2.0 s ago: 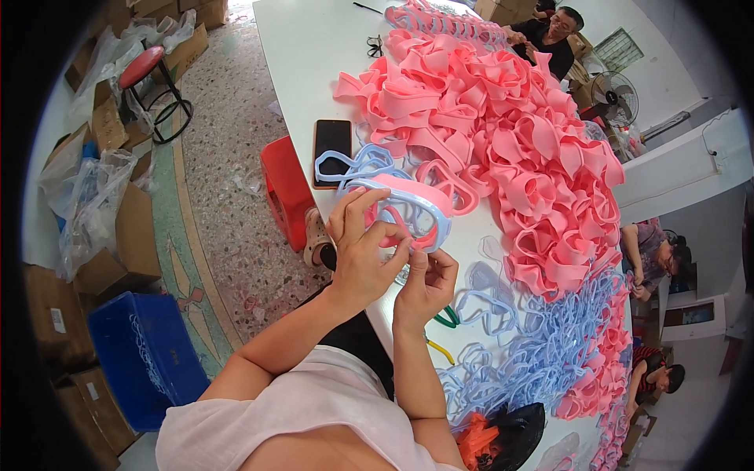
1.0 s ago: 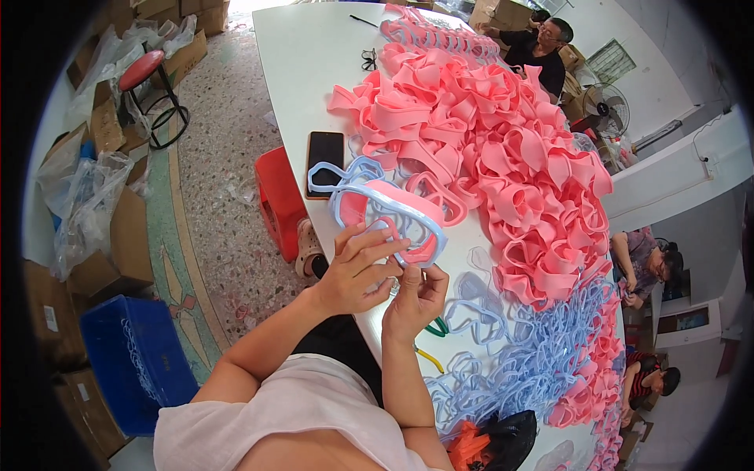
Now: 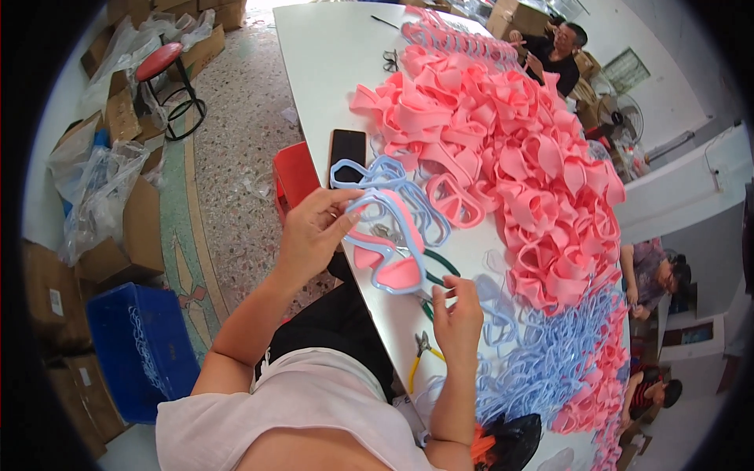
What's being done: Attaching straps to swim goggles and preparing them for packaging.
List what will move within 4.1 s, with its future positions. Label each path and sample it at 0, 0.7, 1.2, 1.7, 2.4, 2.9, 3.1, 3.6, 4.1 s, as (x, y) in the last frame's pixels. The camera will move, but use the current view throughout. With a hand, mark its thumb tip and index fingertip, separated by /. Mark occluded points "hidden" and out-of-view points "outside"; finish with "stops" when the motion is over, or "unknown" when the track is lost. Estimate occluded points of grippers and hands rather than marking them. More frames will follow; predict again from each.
pink swim mask with blue rim: (384, 241) (353, 238) (371, 247) (368, 250) (385, 246) (391, 245) (391, 251) (382, 235) (387, 259)
green-handled slip-joint pliers: (424, 303) (434, 295) (449, 271) (446, 268) (467, 255) (467, 254) (466, 251) (494, 241) (495, 259)
left hand: (355, 214)/(358, 193) (339, 234)/(346, 199) (358, 255)/(367, 218) (363, 251)/(375, 216) (375, 263)/(379, 244) (379, 265)/(384, 244) (386, 267)/(384, 243) (350, 249)/(341, 214) (360, 264)/(370, 247)
right hand: (438, 295)/(450, 282) (448, 325)/(455, 308) (474, 290)/(476, 260) (479, 280)/(478, 274) (503, 257)/(504, 224) (501, 243)/(507, 237) (504, 236)/(511, 231) (533, 245)/(533, 237) (533, 255)/(528, 225)

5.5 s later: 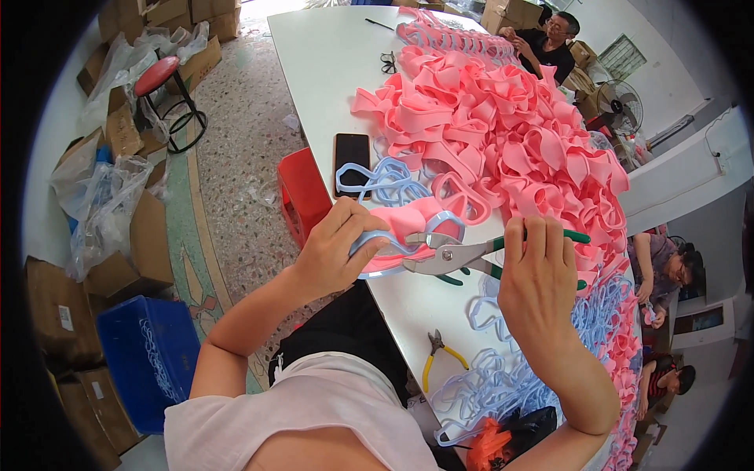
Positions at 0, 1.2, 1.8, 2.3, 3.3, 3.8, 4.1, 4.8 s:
pink swim mask with blue rim: (406, 237) (413, 261) (413, 254) (390, 229) (413, 235) (448, 249) (458, 258) (455, 273)
green-handled slip-joint pliers: (477, 256) (469, 262) (464, 259) (503, 263) (426, 302) (450, 306) stops
left hand: (383, 241)/(382, 226) (390, 278)/(394, 261) (390, 268)/(395, 255) (357, 229)/(356, 214) (375, 216)/(386, 221) (418, 266)/(418, 251) (426, 285)/(430, 262) (446, 280)/(445, 240)
right hand: (514, 252)/(521, 221) (504, 247)/(509, 238) (499, 240)/(504, 218) (542, 262)/(540, 240) (435, 312)/(448, 300) (447, 269)/(450, 263) (455, 281)/(459, 272) (472, 291)/(472, 282)

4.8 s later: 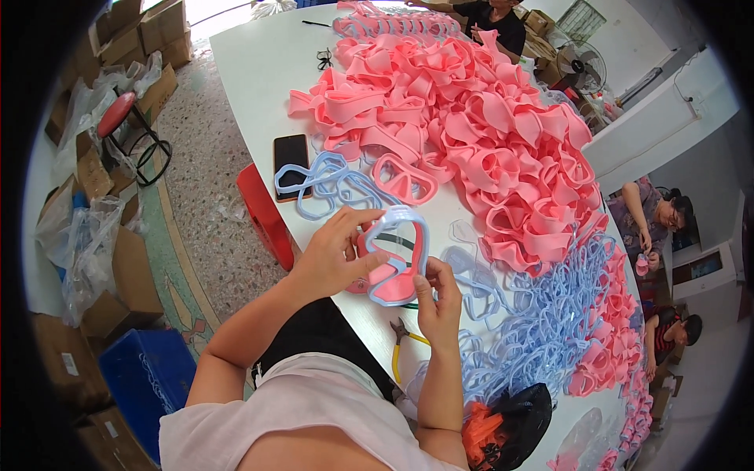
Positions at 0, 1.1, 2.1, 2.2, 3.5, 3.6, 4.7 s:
pink swim mask with blue rim: (395, 256) (614, 325) hidden hidden hidden hidden hidden
pink silicone mask skirt: (404, 180) (404, 180) (424, 170) (425, 173) (368, 250) (364, 249) (357, 271)
light blue plastic mask frame: hidden hidden hidden hidden (380, 280) (376, 282) (364, 263)
left hand: (384, 264)/(376, 223) (369, 230)/(370, 209) (328, 226)/(345, 222) (330, 218)/(353, 220) (337, 228)/(351, 232) (337, 234)/(352, 235) (367, 301)/(372, 273)
right hand: (419, 272)/(419, 262) (609, 334)/(606, 327) (446, 178)/(447, 178) (449, 182)/(450, 180) (418, 242)/(414, 231) (407, 248)/(400, 236) (391, 284)/(388, 290)

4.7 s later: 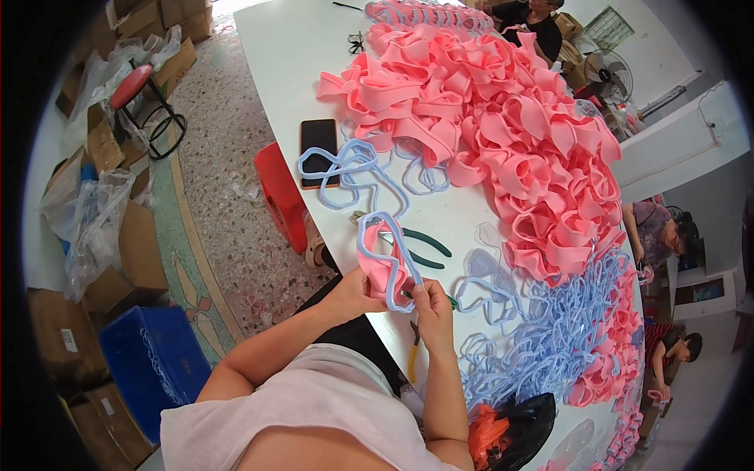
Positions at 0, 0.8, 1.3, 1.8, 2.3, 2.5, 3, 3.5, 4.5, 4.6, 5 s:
pink silicone mask skirt: (383, 268) (376, 279) (377, 271) (374, 277) (383, 280) (379, 279) (386, 282) (393, 285) (397, 287) (398, 289) (406, 290)
light blue plastic mask frame: (390, 261) (373, 272) (376, 268) (376, 272) (384, 277) (380, 277) (387, 280) (394, 285) (397, 285) (398, 287) (405, 287)
left hand: (391, 301)/(398, 273) (340, 247)/(344, 238) (347, 251)/(351, 229) (350, 239)/(354, 227) (353, 247)/(359, 237) (347, 245)/(356, 237) (346, 247)/(357, 237) (354, 252)/(366, 241) (359, 253)/(370, 243) (362, 256)/(373, 246) (366, 261)/(378, 250)
right hand: (416, 286)/(412, 290) (408, 289)/(414, 290) (407, 279)/(418, 259) (392, 281)/(406, 264) (411, 288)/(424, 270) (418, 292)/(420, 276) (420, 300)/(414, 282) (429, 305)/(426, 288) (384, 319)/(391, 278) (374, 317)/(396, 280) (375, 303)/(407, 280)

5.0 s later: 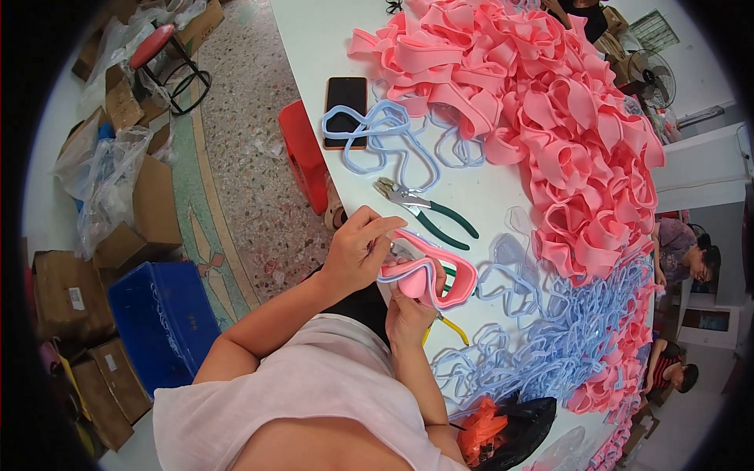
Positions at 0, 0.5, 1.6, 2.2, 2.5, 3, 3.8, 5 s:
pink silicone mask skirt: (426, 271) (424, 270) (417, 251) (423, 271) (420, 282) (427, 298) (413, 265) (401, 252)
light blue plastic mask frame: (426, 267) (424, 267) (418, 249) (423, 268) (420, 279) (428, 293) (415, 262) (402, 249)
left hand: (387, 234)/(401, 223) (388, 231)/(398, 220) (375, 213)/(386, 204) (388, 242)/(396, 226) (396, 256)/(405, 242) (407, 310)/(430, 256) (397, 281)/(395, 231) (380, 264)/(373, 211)
right hand: (391, 279)/(429, 259) (396, 299)/(418, 260) (449, 299)/(449, 252) (456, 279)/(472, 256) (447, 278)/(454, 260) (446, 281)/(454, 260) (521, 294)/(530, 282) (537, 235)/(537, 234)

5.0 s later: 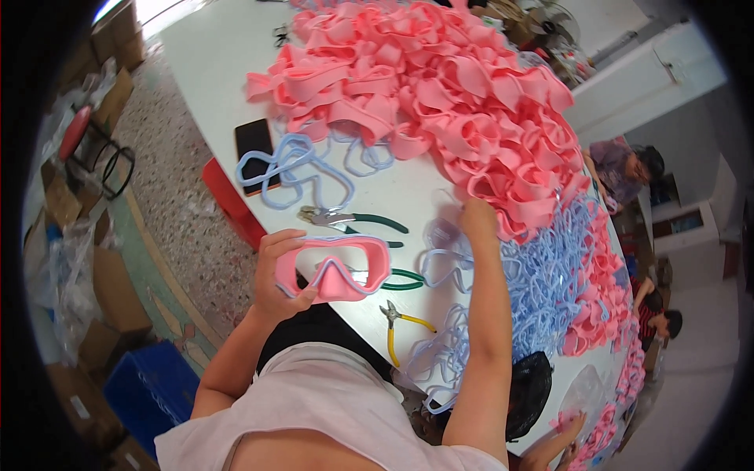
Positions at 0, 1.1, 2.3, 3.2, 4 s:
pink silicone mask skirt: (333, 268) (349, 279) (365, 291) (372, 262) (369, 238)
light blue plastic mask frame: (333, 265) (349, 277) (364, 286) (370, 258) (369, 235)
clear mask lens: (451, 203) (341, 276) (360, 285) (369, 256) (368, 232)
left hand: (320, 285)/(297, 240) (362, 313)/(325, 273) (354, 334)/(347, 281) (338, 251)/(349, 235) (338, 232)/(333, 201)
right hand: (466, 210)/(467, 209) (371, 276)/(366, 245) (377, 290)/(375, 269) (388, 260)/(394, 247) (410, 246)/(417, 238)

